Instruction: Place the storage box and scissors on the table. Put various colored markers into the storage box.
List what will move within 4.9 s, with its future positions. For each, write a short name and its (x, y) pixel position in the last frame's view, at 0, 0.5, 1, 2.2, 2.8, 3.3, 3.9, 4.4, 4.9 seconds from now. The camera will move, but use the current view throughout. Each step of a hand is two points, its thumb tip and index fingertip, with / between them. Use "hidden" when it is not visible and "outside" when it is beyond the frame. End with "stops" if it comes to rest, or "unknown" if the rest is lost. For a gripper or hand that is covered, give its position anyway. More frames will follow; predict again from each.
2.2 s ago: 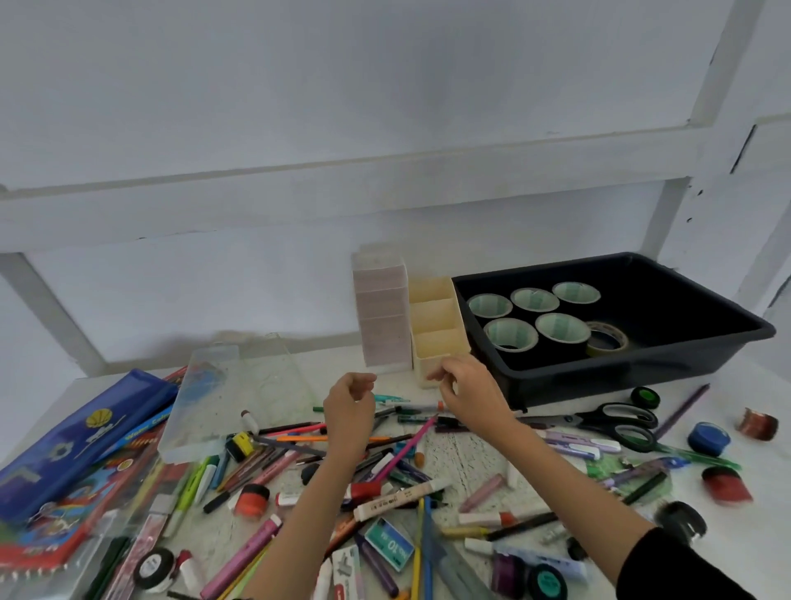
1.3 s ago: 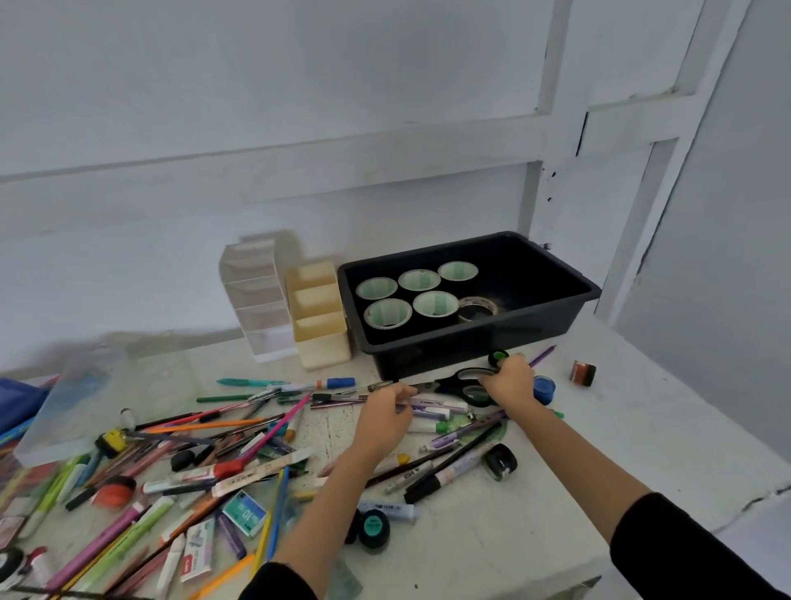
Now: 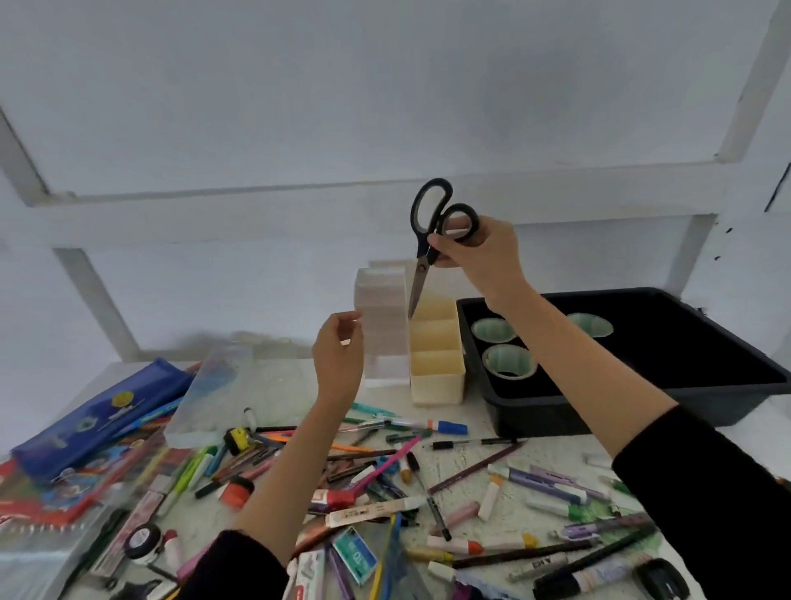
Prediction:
large black-handled scissors: (430, 241) (439, 264) (426, 303) stops
white marker with red cap: (324, 500) (324, 500) (324, 500) (324, 500) (324, 500) (330, 493) (433, 309) (443, 329) (448, 337)
white marker with blue cap: (431, 426) (431, 426) (431, 426) (431, 426) (431, 426) (431, 426) (431, 426) (434, 422) (421, 364)
left hand: (355, 327)/(359, 315) (370, 328)/(374, 339) (362, 343)/(362, 330) (281, 455)/(296, 441) (254, 506)/(271, 482) (313, 474)/(323, 463) (385, 399)/(394, 386) (418, 418)/(431, 408) (405, 363)/(412, 346)
right hand: (431, 242)/(440, 233) (442, 267)/(449, 258) (425, 311)/(432, 302) (349, 482)/(339, 476) (370, 506)/(372, 498) (348, 493)/(348, 478) (447, 289)/(454, 287) (440, 334)/(444, 327) (446, 337)/(450, 325)

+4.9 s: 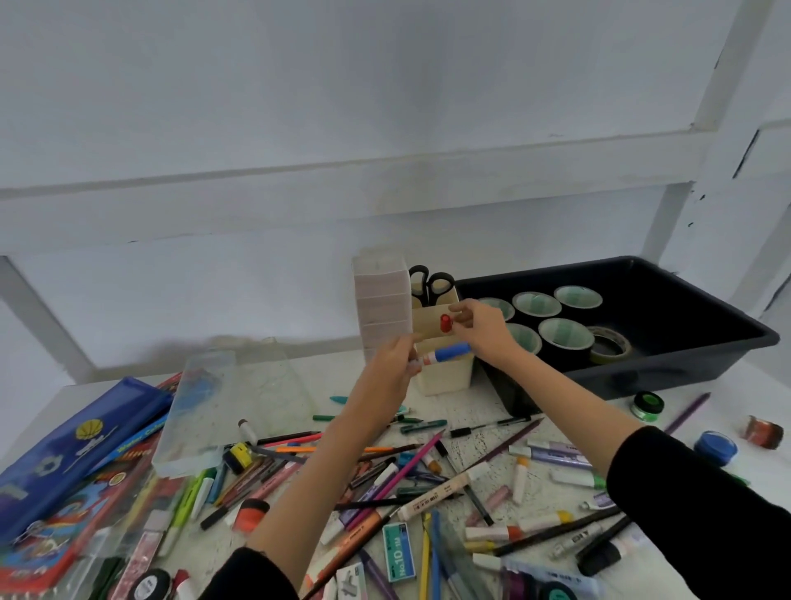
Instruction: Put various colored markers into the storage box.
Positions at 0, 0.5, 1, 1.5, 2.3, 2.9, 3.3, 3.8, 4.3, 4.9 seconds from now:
white marker with blue cap: (441, 355) (429, 286) (441, 321) (454, 323) stops
beige highlighter: (442, 491) (442, 491) (442, 491) (442, 491) (468, 479) (417, 440) (379, 389) (406, 262) (402, 288) (397, 288)
left hand: (421, 355)/(425, 336) (433, 296)/(431, 284) (444, 329)/(440, 322) (438, 339)/(436, 312) (458, 488)/(454, 473) (418, 430)/(424, 417) (368, 385)/(351, 370) (355, 314)/(336, 296) (356, 319)/(361, 331) (367, 328)/(356, 317)
right hand: (453, 322)/(454, 309) (489, 337)/(474, 332) (487, 342)/(473, 336) (498, 354)/(474, 339) (485, 472)/(481, 447) (433, 430)/(428, 403) (419, 387)/(413, 385) (413, 255)/(412, 244) (396, 287)/(392, 276) (422, 304)/(396, 282)

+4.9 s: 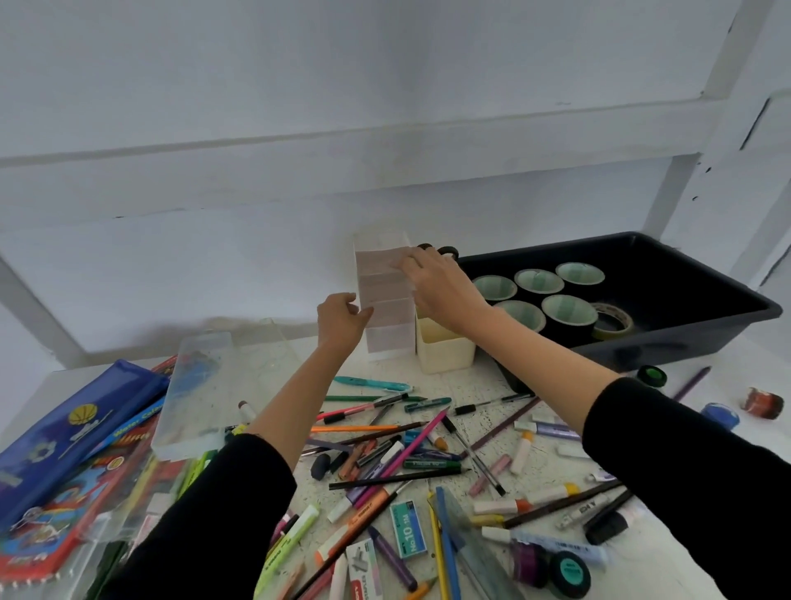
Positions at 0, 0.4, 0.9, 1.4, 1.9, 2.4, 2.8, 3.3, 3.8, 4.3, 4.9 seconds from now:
pale blue highlighter: (544, 544) (544, 544) (544, 544) (500, 480) (421, 324) (402, 246) (397, 264) stops
left hand: (369, 306)/(357, 295) (399, 377)/(404, 368) (504, 487)/(510, 477) (495, 474)/(500, 468) (393, 338)/(407, 342) (368, 286)/(353, 279) (360, 287)/(368, 291) (359, 292)/(362, 306) (359, 294)/(360, 308) (390, 324)/(383, 309) (544, 404)/(551, 400)
right hand: (426, 281)/(398, 258) (477, 398)/(470, 399) (533, 539)/(531, 527) (507, 471)/(503, 464) (427, 305)/(427, 302) (386, 254)/(405, 246) (386, 273)/(398, 263) (385, 270)/(399, 263) (391, 273)/(400, 262) (442, 291)/(435, 283) (617, 415)/(596, 400)

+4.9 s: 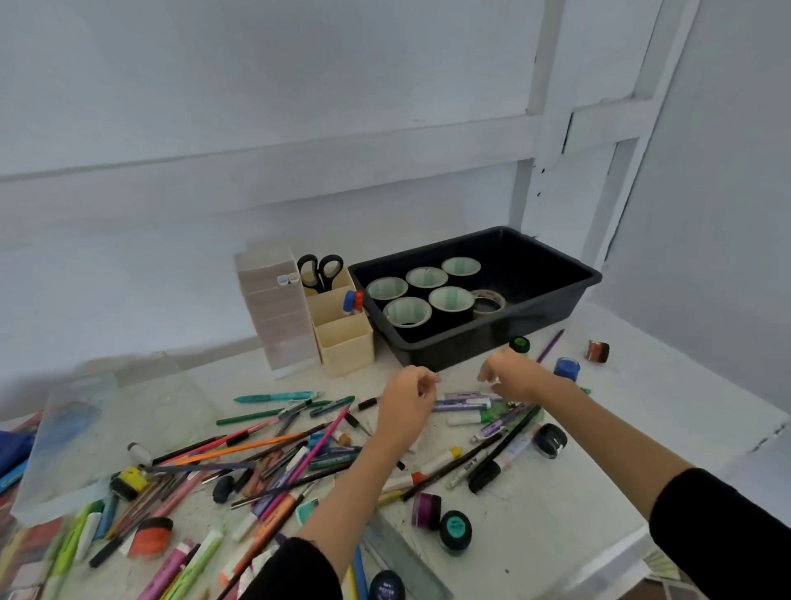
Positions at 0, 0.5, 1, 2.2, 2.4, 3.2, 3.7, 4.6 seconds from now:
pale lilac highlighter: (471, 396) (490, 391) (431, 333) (272, 281) stops
purple highlighter: (460, 406) (440, 377) (415, 343) (249, 264) (255, 276) (269, 287) (261, 286) (258, 286)
left hand: (431, 384)/(438, 379) (478, 404)/(478, 396) (416, 349)/(418, 336) (239, 271)/(247, 258) (245, 280)/(257, 272) (255, 280)/(261, 276) (266, 287)/(262, 282) (256, 296)/(254, 273)
right hand: (494, 382)/(479, 373) (490, 392)/(485, 388) (438, 310)/(434, 302) (269, 281)/(264, 283) (276, 284)/(265, 287) (269, 285)/(272, 269) (269, 286)/(268, 272) (281, 285)/(263, 266)

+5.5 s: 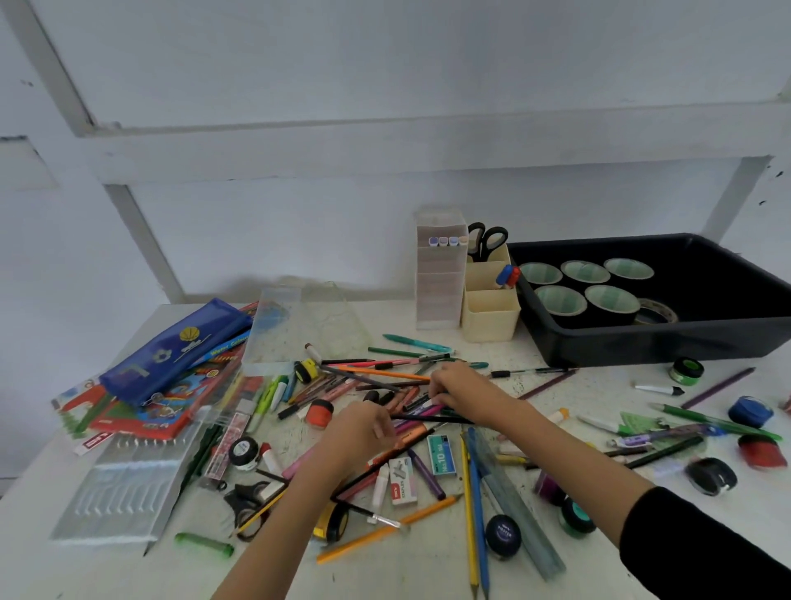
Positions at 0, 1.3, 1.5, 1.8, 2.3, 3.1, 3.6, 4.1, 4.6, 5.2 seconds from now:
purple highlighter: hidden (438, 203) (432, 226) (420, 243) stops
orange highlighter: (397, 444) (397, 264) (400, 256) (400, 251) (409, 255) (456, 268) stops
pink highlighter: (298, 465) (298, 465) (298, 465) (298, 465) (298, 465) (298, 465) (298, 465) (298, 465) (298, 465) (336, 409)
left hand: (400, 436)/(395, 433) (399, 263)/(396, 251) (404, 258)/(402, 246) (408, 253)/(403, 239) (421, 261)/(411, 253) (463, 274)/(461, 268) (460, 278)/(461, 271) (398, 285)/(404, 269) (305, 398)/(307, 400) (346, 419)/(339, 409)
right hand: (433, 395)/(431, 394) (436, 207)/(441, 205) (422, 235)/(427, 228) (411, 250)/(415, 242) (418, 244)/(422, 235) (492, 250)/(473, 241) (486, 270)/(463, 247) (473, 294)/(458, 280) (359, 407)/(349, 405) (374, 419)/(372, 410)

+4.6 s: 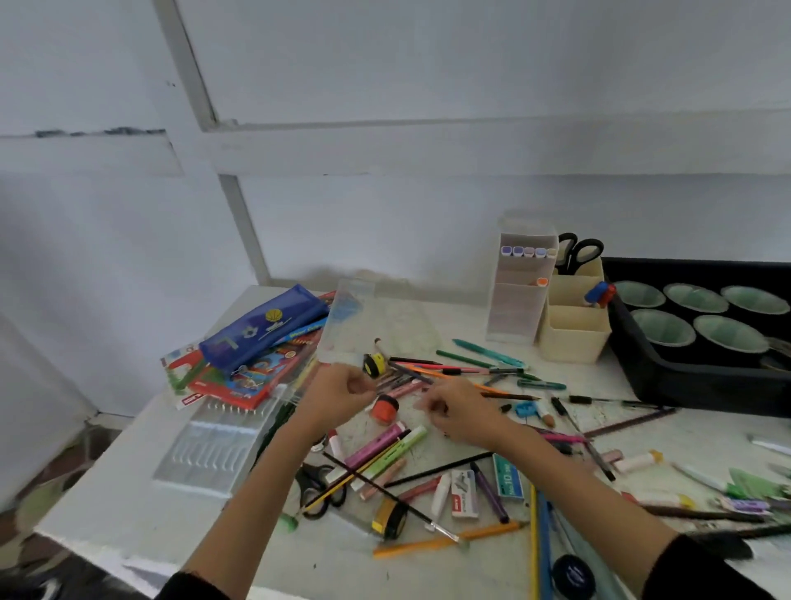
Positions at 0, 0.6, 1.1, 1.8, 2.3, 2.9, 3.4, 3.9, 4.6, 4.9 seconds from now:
pink highlighter: (366, 453) (399, 407) (455, 335) (514, 261) (516, 276) stops
yellow-green highlighter: (391, 456) (410, 439) (509, 329) (539, 276) hidden hidden hidden (530, 281) stops
left hand: (374, 393)/(375, 394) (412, 419)/(405, 409) (448, 308)/(453, 294) (514, 263)/(521, 262) (514, 275)/(529, 271) (515, 282)/(520, 267) (517, 281)/(524, 279) (490, 281)/(500, 268) (337, 345)/(348, 341) (309, 378)/(318, 377)
right hand: (425, 410)/(415, 405) (440, 425)/(438, 416) (530, 316)/(531, 306) (539, 281)/(535, 271) (531, 288)/(526, 277) (537, 283)/(527, 273) (537, 281)/(525, 262) (554, 290)/(541, 276) (430, 353)/(421, 348) (413, 378)/(405, 375)

